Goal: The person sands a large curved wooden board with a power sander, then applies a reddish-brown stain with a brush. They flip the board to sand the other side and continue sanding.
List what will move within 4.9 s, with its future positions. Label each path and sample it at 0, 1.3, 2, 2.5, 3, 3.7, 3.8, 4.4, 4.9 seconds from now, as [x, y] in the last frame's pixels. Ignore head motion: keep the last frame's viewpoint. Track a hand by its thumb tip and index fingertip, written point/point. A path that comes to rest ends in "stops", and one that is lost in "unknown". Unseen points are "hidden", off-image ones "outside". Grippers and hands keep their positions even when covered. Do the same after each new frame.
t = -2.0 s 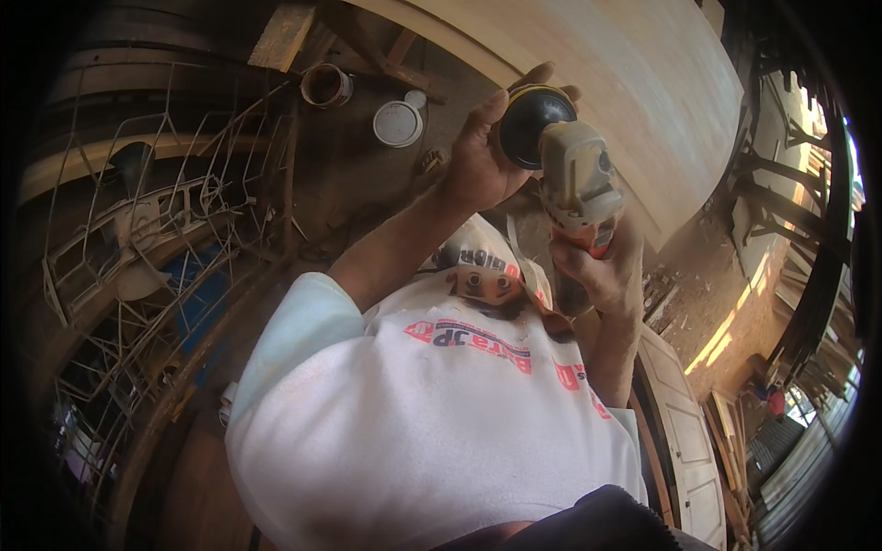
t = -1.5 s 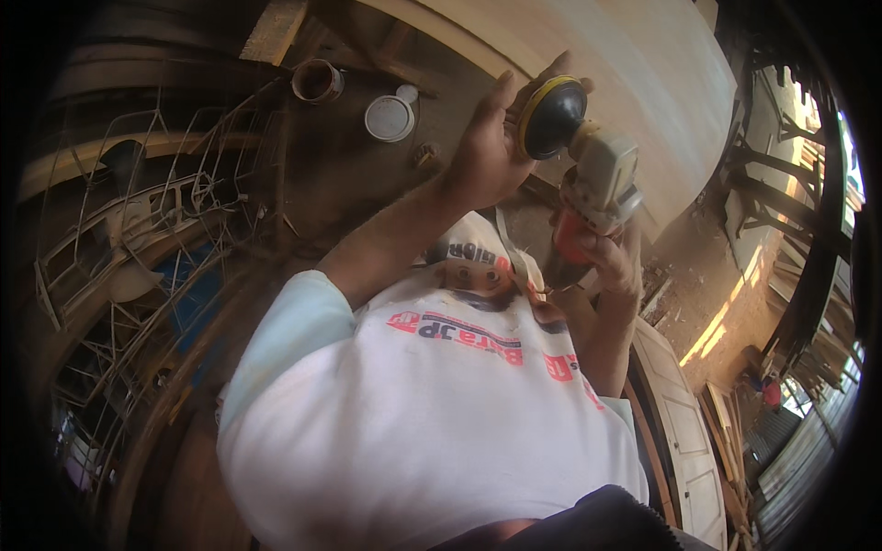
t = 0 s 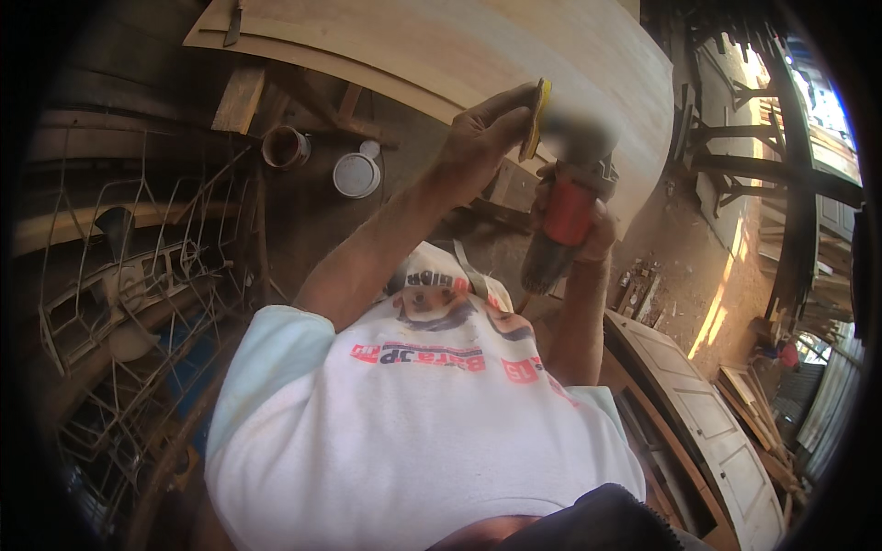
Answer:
red and grey disc sander: [572, 186] [470, 204] [466, 203] [467, 200] [518, 175] [518, 154] [532, 160] [489, 155] [495, 185]
left hand: [530, 110]/[541, 91] [430, 119]/[497, 131] [439, 113]/[505, 127] [417, 72]/[500, 93] [411, 34]/[495, 66] [427, 33]/[507, 63] [396, 38]/[470, 54] [385, 37]/[457, 49] [374, 39]/[455, 54]
right hand: [603, 198]/[558, 156] [499, 219]/[509, 181] [494, 209]/[505, 171] [477, 233]/[503, 164] [481, 221]/[520, 157] [511, 191]/[508, 149] [529, 210]/[526, 151] [475, 204]/[483, 157] [474, 237]/[487, 178]

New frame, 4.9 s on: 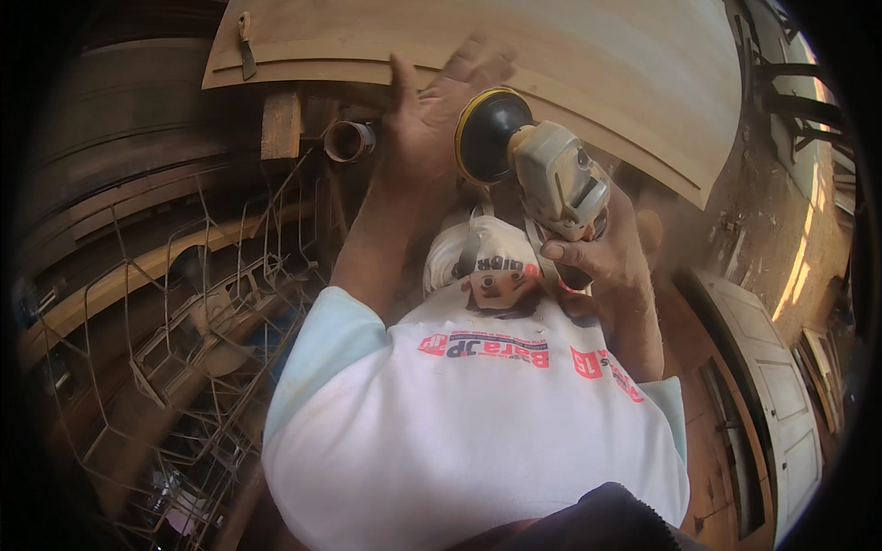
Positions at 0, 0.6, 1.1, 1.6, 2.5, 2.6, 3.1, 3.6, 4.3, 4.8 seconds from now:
red and grey disc sander: [558, 183] [574, 210] [603, 239] [576, 176] [615, 101] [613, 106] [631, 134] [622, 139] [647, 122] [648, 105]
left hand: [386, 51]/[485, 37] [485, 48]/[577, 42] [443, 62]/[531, 48] [492, 29]/[583, 41] [614, 193]/[617, 152] [614, 202]/[619, 164] [627, 230]/[630, 199] [619, 230]/[622, 193] [406, 70]/[361, 40] [390, 66]/[348, 38]
right hand: [541, 246]/[549, 172] [560, 273]/[579, 202] [594, 305]/[603, 221] [559, 242]/[578, 172] [638, 102]/[612, 93] [639, 110]/[610, 102] [646, 136]/[625, 130] [613, 141]/[610, 132] [644, 116]/[648, 120] [643, 102]/[648, 99]

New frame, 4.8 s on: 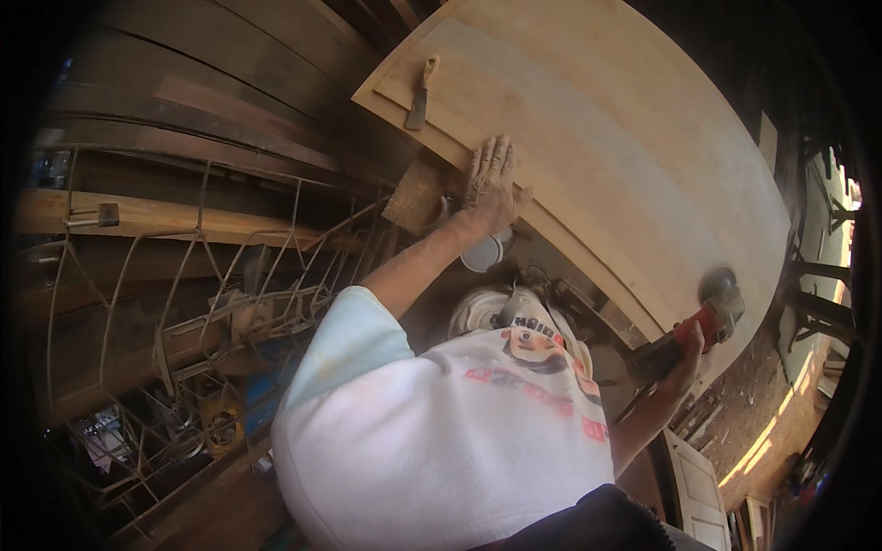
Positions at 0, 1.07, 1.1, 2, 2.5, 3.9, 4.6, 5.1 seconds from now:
red and grey disc sander: [700, 325] [709, 305] [709, 299] [709, 263] [704, 278] [685, 294] [627, 260] [653, 250]
wooden-handled putty knife: [422, 92] [422, 92] [422, 92] [418, 83] [416, 79] [412, 124] [429, 125] [429, 125]
left hand: [532, 195]/[511, 146] [502, 173]/[473, 134] [502, 173]/[473, 134] [418, 98]/[400, 77] [406, 91]/[398, 80] [411, 132]/[402, 122] [470, 206]/[475, 181] [609, 334]/[620, 304]
right hand: [699, 325]/[701, 318] [704, 303]/[705, 292] [705, 300]/[704, 290] [706, 262]/[699, 260] [704, 278]/[694, 278] [689, 293]/[680, 291] [657, 271]/[636, 255] [661, 252]/[659, 251]

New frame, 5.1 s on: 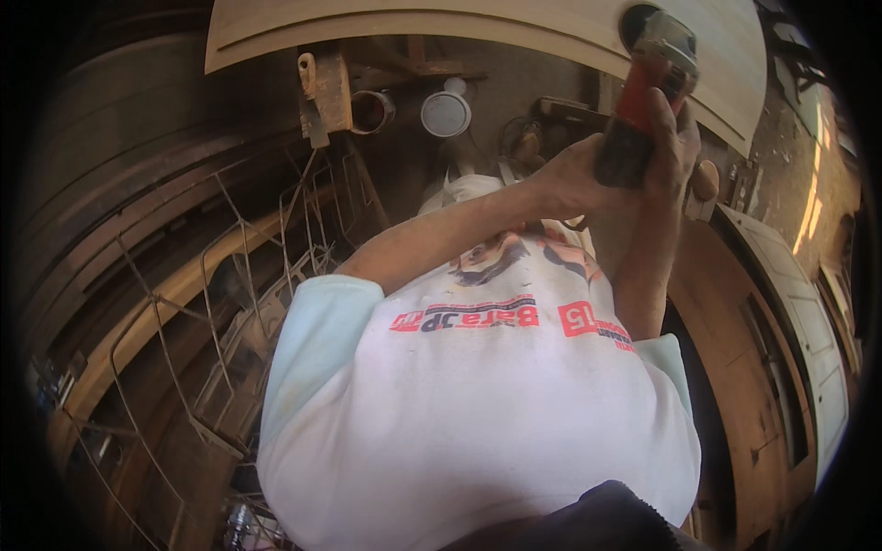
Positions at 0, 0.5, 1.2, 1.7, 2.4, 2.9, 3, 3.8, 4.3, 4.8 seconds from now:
red and grey disc sander: [645, 94] [698, 80] [698, 40] [710, 45] [713, 69] stops
left hand: [636, 205]/[631, 156] [629, 136]/[612, 104] [491, 27]/[427, 1] [565, 161]/[554, 141] [429, 187]/[426, 190] [430, 145]/[435, 147] [429, 150]/[435, 155] [444, 136]/[441, 141] [455, 149]/[454, 151] [466, 129]/[454, 135]
right hand: [655, 95]/[649, 83] [686, 90]/[687, 81] [683, 48]/[714, 40] [700, 70]/[727, 60] [565, 148]/[568, 122] [563, 196]/[569, 176] [565, 198]/[571, 177] [571, 180]/[573, 158] [573, 184]/[574, 163] [569, 188]/[574, 171]

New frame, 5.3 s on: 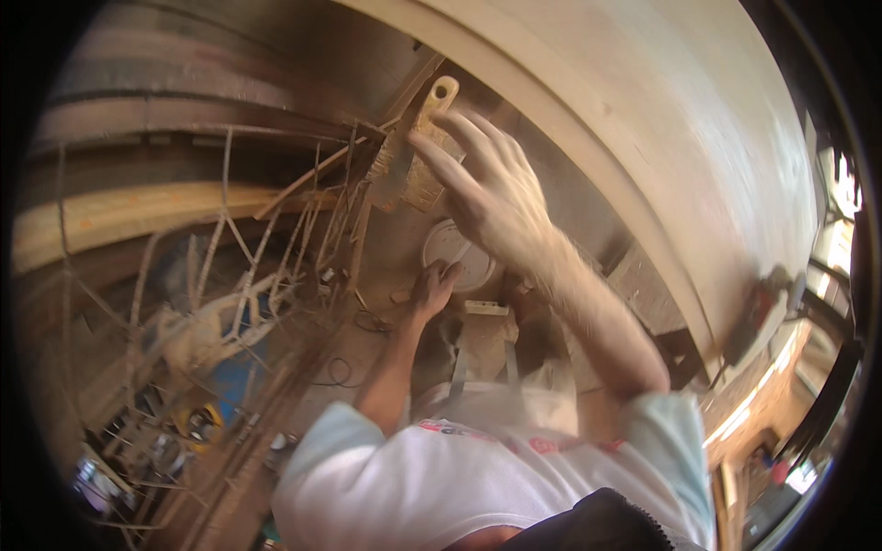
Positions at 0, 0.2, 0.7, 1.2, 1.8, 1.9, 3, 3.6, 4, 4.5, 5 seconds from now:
wooden-handled putty knife: [418, 134] [461, 169] [551, 254] [611, 293] [662, 301] [656, 300] [766, 61] [715, 2] outside [638, 0] [636, 32]
white plastic bucket: [459, 256] [423, 307] [341, 365] [398, 78] [550, 8] [525, 5] outside stops
round white bucket lid: [458, 256] [424, 323] [315, 409] [219, 67] outside outside hidden hidden outside outside outside
left hand: [457, 264]/[451, 269] [405, 318]/[403, 328] [146, 431]/[210, 400] unknown
right hand: [457, 187]/[434, 140] [430, 141]/[408, 109] [547, 275]/[566, 246] [602, 301]/[640, 274] [647, 310]/[682, 303] [643, 309]/[678, 300] [774, 77]/[717, 46] [746, 36]/[727, 9] outside [641, 18]/[626, 10] [639, 19]/[628, 15]

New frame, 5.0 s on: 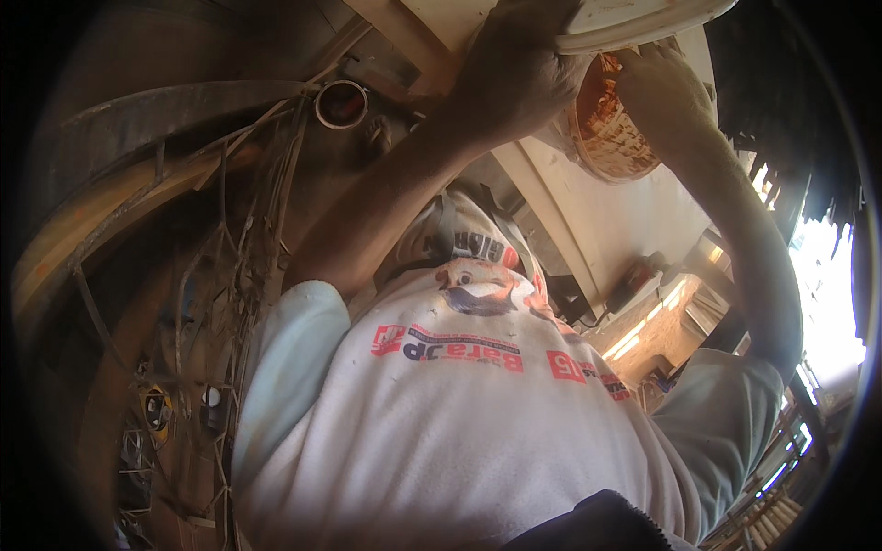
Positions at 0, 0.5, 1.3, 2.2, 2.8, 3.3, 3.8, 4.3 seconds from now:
wooden-handled putty knife: [632, 109] [618, 119] [587, 179] [540, 171] [538, 182] [540, 169] [536, 179] [539, 172]
round white bucket lid: [641, 17] [614, 20] outside outside outside outside outside outside
left hand: [584, 29]/outside [575, 25]/outside outside outside outside outside outside outside
right hand: [634, 85]/[626, 76] [651, 120]/[644, 115] [591, 199]/[578, 194] [533, 204]/[545, 177] [526, 207]/[538, 181] stops

